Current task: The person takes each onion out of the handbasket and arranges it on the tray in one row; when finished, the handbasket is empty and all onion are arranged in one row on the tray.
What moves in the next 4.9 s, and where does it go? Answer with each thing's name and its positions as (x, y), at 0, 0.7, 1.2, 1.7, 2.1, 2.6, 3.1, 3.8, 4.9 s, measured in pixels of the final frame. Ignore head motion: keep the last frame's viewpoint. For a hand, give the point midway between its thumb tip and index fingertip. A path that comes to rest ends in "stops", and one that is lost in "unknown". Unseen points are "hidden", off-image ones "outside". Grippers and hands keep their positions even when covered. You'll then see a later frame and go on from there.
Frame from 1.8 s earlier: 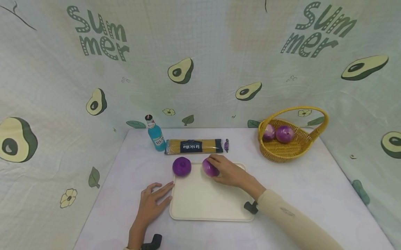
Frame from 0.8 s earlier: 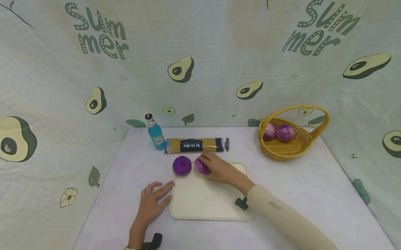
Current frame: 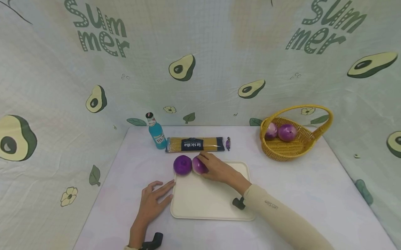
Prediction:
right hand: (200, 168) (209, 165) (228, 158) (248, 151) (260, 145) (270, 141) (275, 139) (285, 135) (291, 131)

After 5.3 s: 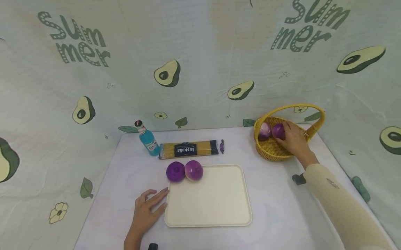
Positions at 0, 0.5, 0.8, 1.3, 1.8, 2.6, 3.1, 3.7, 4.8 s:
purple onion: (281, 132) (281, 132) (280, 132) (282, 132) (283, 134) (283, 136) (281, 137) (280, 138) (271, 146)
right hand: (284, 131) (285, 131) (286, 131) (287, 131) (289, 133) (288, 136) (287, 137) (286, 139) (276, 148)

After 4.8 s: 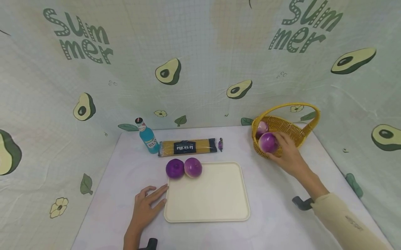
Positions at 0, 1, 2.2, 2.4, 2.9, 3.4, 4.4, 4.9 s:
purple onion: (268, 143) (258, 148) (241, 156) (237, 158) (230, 161) (225, 162) (217, 165) (215, 166)
right hand: (273, 145) (263, 151) (245, 159) (241, 161) (233, 164) (228, 165) (219, 168) (216, 169)

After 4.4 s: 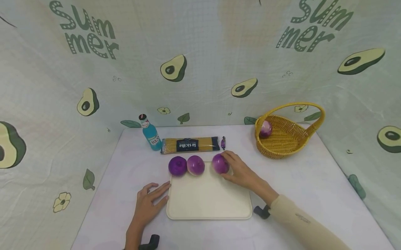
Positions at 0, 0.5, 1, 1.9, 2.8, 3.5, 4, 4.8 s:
right hand: (223, 166) (219, 167) (219, 168) (215, 166) (240, 154) (263, 141) (268, 136) (273, 132)

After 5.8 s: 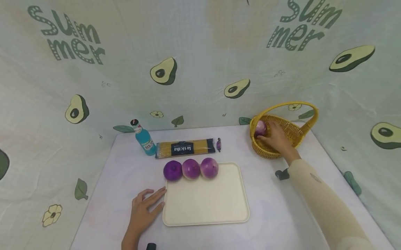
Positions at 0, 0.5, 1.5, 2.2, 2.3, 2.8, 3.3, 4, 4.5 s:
white and purple onion: (260, 128) (260, 129) (264, 129) (269, 131) (270, 132) (271, 134) (272, 136) (271, 140) (270, 143)
right hand: (266, 129) (264, 129) (267, 129) (274, 131) (274, 132) (276, 134) (277, 136) (277, 142) (275, 144)

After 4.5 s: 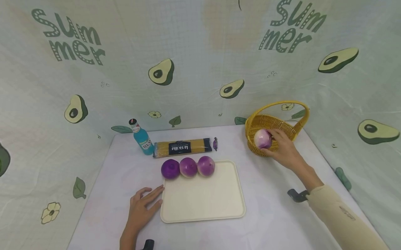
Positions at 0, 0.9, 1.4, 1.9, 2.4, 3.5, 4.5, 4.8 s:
white and purple onion: (263, 140) (263, 142) (260, 143) (259, 145) (257, 145) (254, 148) (253, 149) (252, 150)
right hand: (268, 142) (267, 145) (266, 147) (264, 148) (263, 148) (260, 151) (257, 152) (257, 153)

